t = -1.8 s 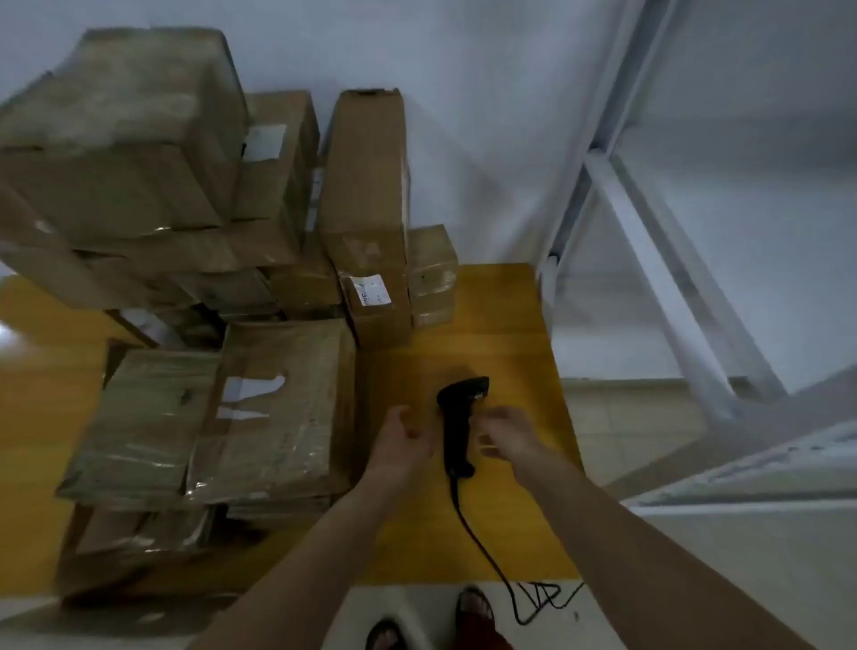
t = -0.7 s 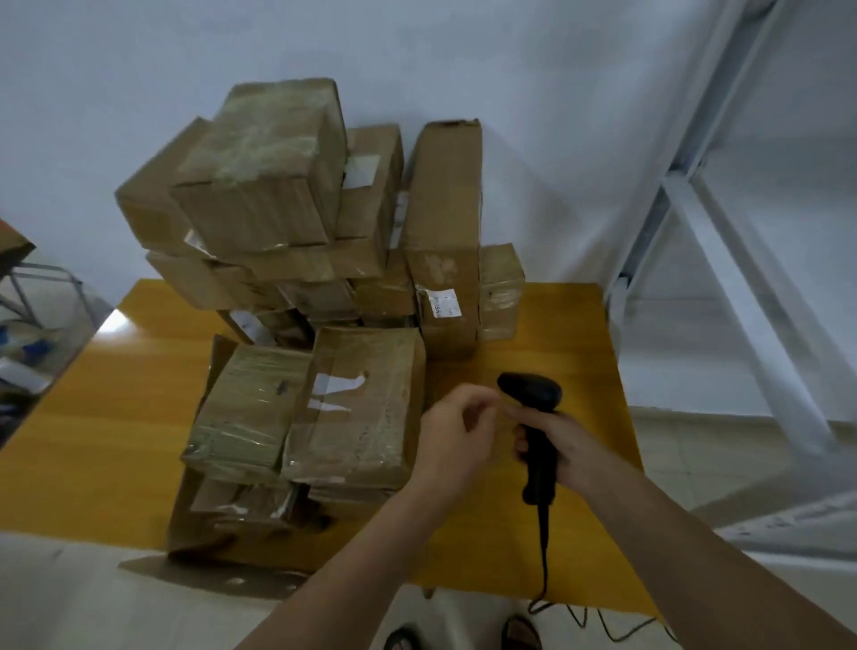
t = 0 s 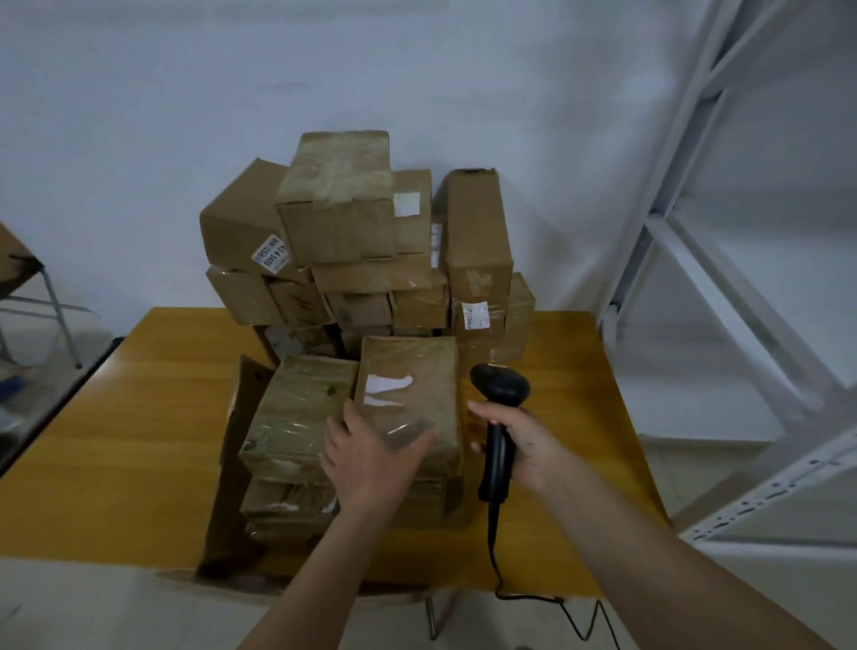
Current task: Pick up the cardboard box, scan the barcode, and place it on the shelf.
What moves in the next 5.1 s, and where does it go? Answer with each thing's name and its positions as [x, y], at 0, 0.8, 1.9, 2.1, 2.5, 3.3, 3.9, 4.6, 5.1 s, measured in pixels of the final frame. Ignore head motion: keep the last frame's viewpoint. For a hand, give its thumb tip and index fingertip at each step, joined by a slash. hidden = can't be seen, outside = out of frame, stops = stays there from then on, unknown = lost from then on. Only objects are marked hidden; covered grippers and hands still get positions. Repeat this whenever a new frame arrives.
black corded barcode scanner: [499, 421] [516, 402] [498, 401] [507, 396] [508, 398] [514, 406] [479, 382] [540, 344] [513, 380]
glossy taped box with 15H label: [408, 402] [428, 385] [405, 392] [416, 402] [422, 407] [420, 429] [416, 428] [425, 362] [417, 358]
left hand: [437, 428]/[345, 400] [441, 409]/[371, 375] [424, 412]/[362, 354] [417, 409]/[357, 366] [410, 441]/[377, 396] [383, 373]/[327, 356] [432, 430]/[418, 446] [449, 415]/[390, 380] [434, 409]/[388, 366]
right hand: [461, 408]/[469, 407] [482, 386]/[485, 384] [462, 385]/[469, 383] [469, 376]/[484, 374] [468, 384]/[479, 380] [474, 400]/[487, 395] [443, 388]/[450, 380] [499, 341]/[508, 323] [473, 384]/[487, 406]

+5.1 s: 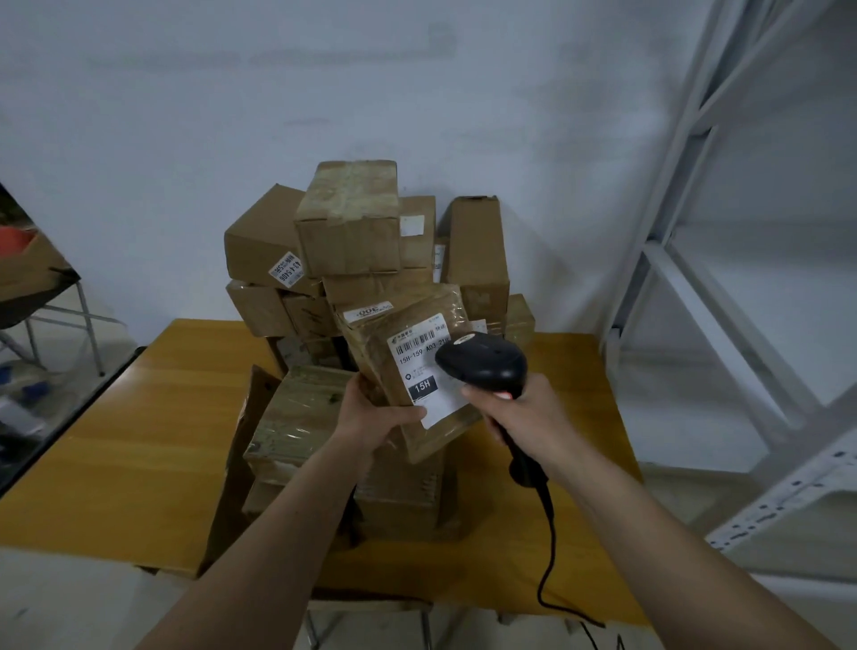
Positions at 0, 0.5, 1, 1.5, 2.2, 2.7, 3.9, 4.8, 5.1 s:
black corded barcode scanner: [498, 389] [511, 411] [644, 469] outside hidden hidden outside outside outside
glossy taped box with 15H label: [415, 369] [437, 374] [500, 368] [612, 389] outside outside outside outside outside
left hand: [427, 416]/[387, 375] [444, 420]/[402, 376] [528, 434]/[470, 373] [799, 551]/[672, 442] unknown
right hand: [461, 391]/[473, 412] [470, 414]/[480, 437] [589, 450]/[610, 497] outside unknown

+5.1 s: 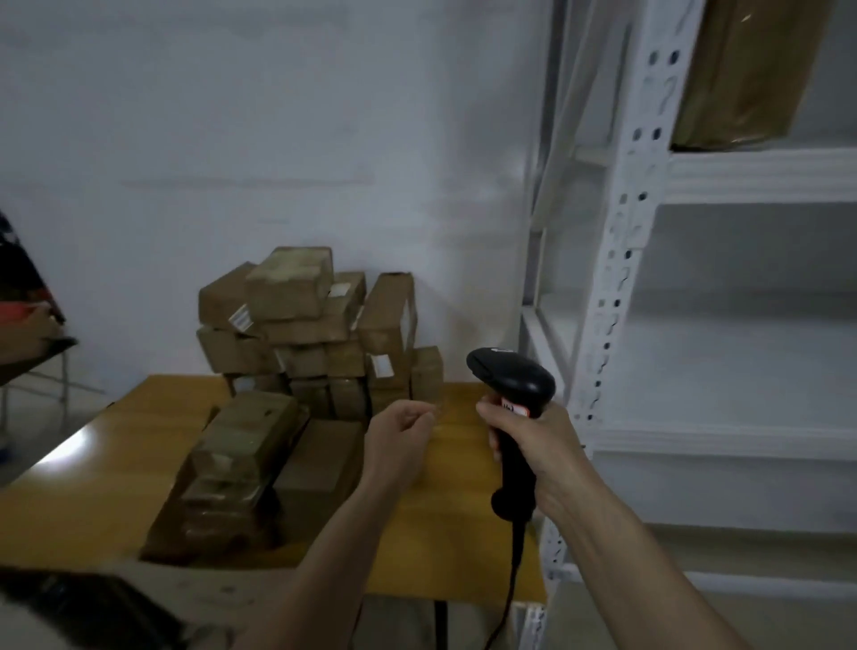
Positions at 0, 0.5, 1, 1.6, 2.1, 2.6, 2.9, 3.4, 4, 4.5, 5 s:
black corded barcode scanner: [514, 415] [382, 381] [418, 361] [425, 371] [451, 347] [424, 370] [387, 395] [381, 376] [380, 379] [383, 376] [351, 344]
large brown box marked 4-2-3: [388, 312] [388, 312] [388, 312] [389, 310] [409, 303] [400, 313] [380, 334] [367, 347] [365, 356] [368, 344] [378, 327]
left hand: [429, 414]/[438, 413] [309, 396]/[316, 389] [358, 352]/[353, 336] [410, 323]/[365, 302] [402, 332]/[370, 315] [375, 372]/[328, 343] [361, 368]/[321, 348] [334, 388]/[314, 357] [327, 399]/[311, 360] [320, 392]/[313, 346] [309, 367]/[325, 313]
right hand: [473, 410]/[478, 410] [353, 374]/[362, 374] [402, 350]/[408, 352] [410, 350]/[413, 365] [434, 333]/[443, 339] [404, 359]/[420, 356] [365, 384]/[383, 377] [354, 369]/[358, 377] [351, 366]/[355, 387] [348, 366]/[357, 389] [330, 376]/[338, 362]

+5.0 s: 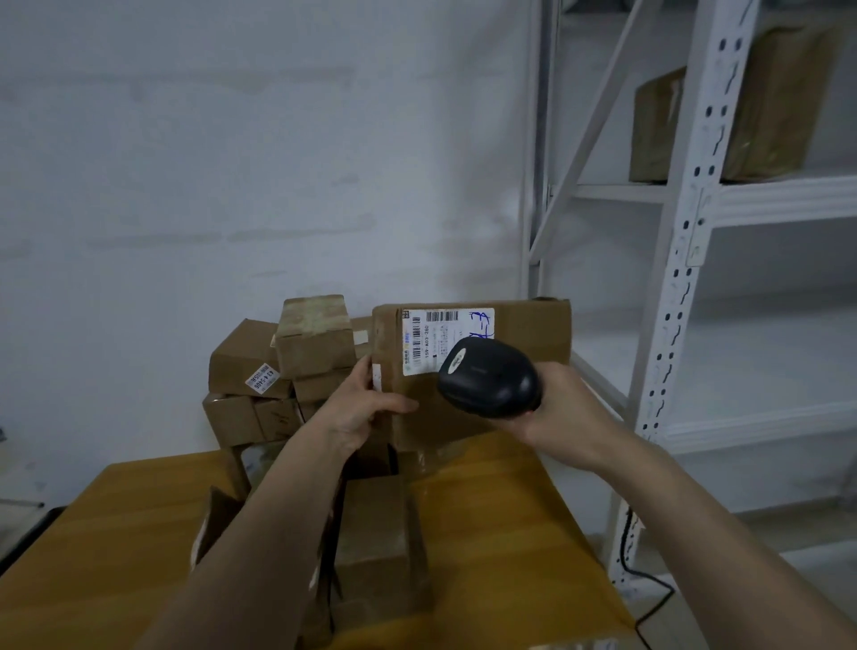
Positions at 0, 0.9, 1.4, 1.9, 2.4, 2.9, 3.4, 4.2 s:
black corded barcode scanner: [491, 381] [701, 331] outside outside outside outside outside [608, 327]
large brown box marked 4-2-3: [462, 365] [566, 409] [819, 311] outside outside outside outside hidden
left hand: [421, 414]/[403, 357] [486, 347]/[489, 301] [784, 184]/[747, 167] outside outside outside outside [521, 312]/[532, 307]
right hand: [477, 417]/[479, 402] [639, 342]/[661, 345] outside outside outside outside outside [573, 325]/[577, 333]

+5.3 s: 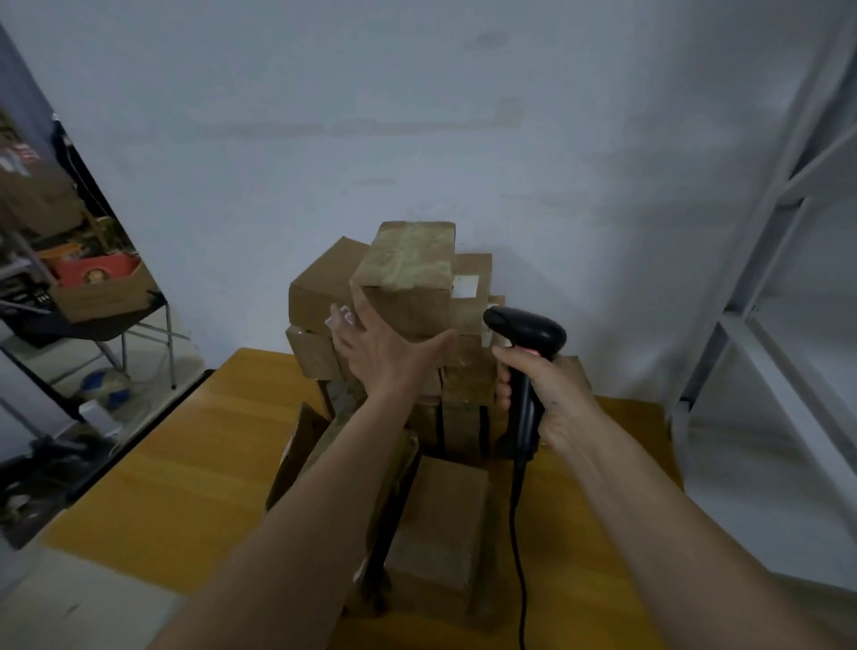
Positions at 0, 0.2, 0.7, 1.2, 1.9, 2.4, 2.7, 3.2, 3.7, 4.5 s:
black corded barcode scanner: [525, 369] [529, 360] [543, 364] [541, 384] [521, 523] [485, 548] [505, 566] [521, 548] [498, 577] outside
yellowish taped box with 070 label: [406, 275] [406, 275] [420, 264] [442, 291] [443, 490] [436, 490] [440, 491] [452, 476] [445, 420] [577, 459]
left hand: [455, 328]/[350, 282] [468, 302]/[363, 258] [431, 296]/[367, 280] [362, 353]/[374, 350] [388, 521]/[387, 530] [417, 532]/[372, 462] [441, 524]/[395, 455] [419, 546]/[420, 496] [427, 523]/[413, 444] [563, 599]/[527, 461]
right hand: [487, 354]/[494, 357] [491, 348]/[498, 351] [512, 349]/[518, 356] [508, 360]/[514, 357] [490, 486]/[504, 489] [452, 514]/[455, 518] [466, 534]/[475, 543] [483, 514]/[487, 519] [452, 533]/[460, 583] outside

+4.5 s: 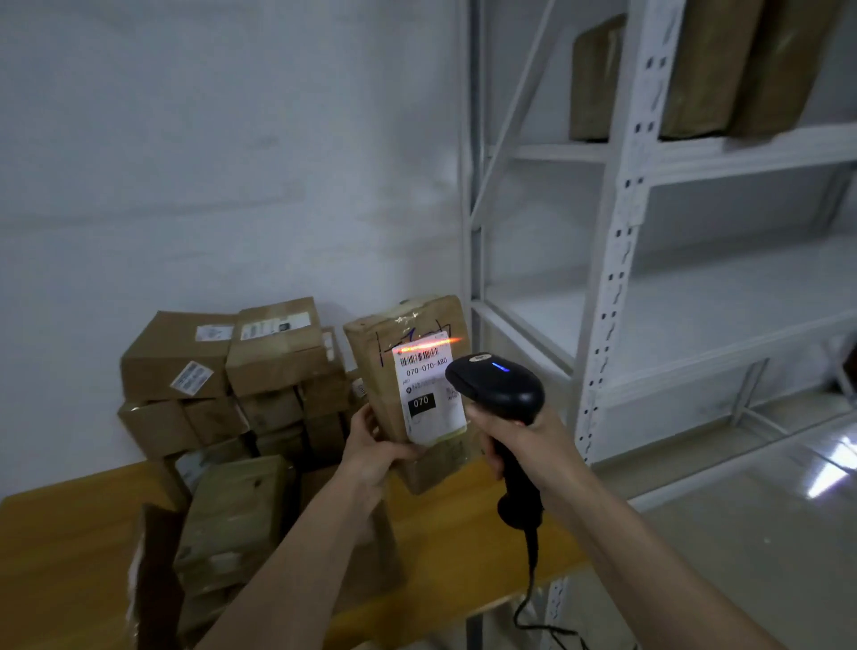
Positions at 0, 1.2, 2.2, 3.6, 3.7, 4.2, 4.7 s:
black corded barcode scanner: [509, 422] outside outside [716, 333] [681, 353] [491, 467] [432, 490]
yellowish taped box with 070 label: [412, 391] outside outside outside hidden hidden hidden
left hand: [427, 455]/[383, 402] outside outside [633, 332]/[655, 319] [599, 358]/[624, 347] [386, 534]/[400, 511] [331, 548]/[341, 538]
right hand: [463, 413]/[479, 445] outside outside [692, 341]/[694, 340] [652, 361]/[662, 362] [458, 475]/[465, 480] [401, 495]/[406, 498]

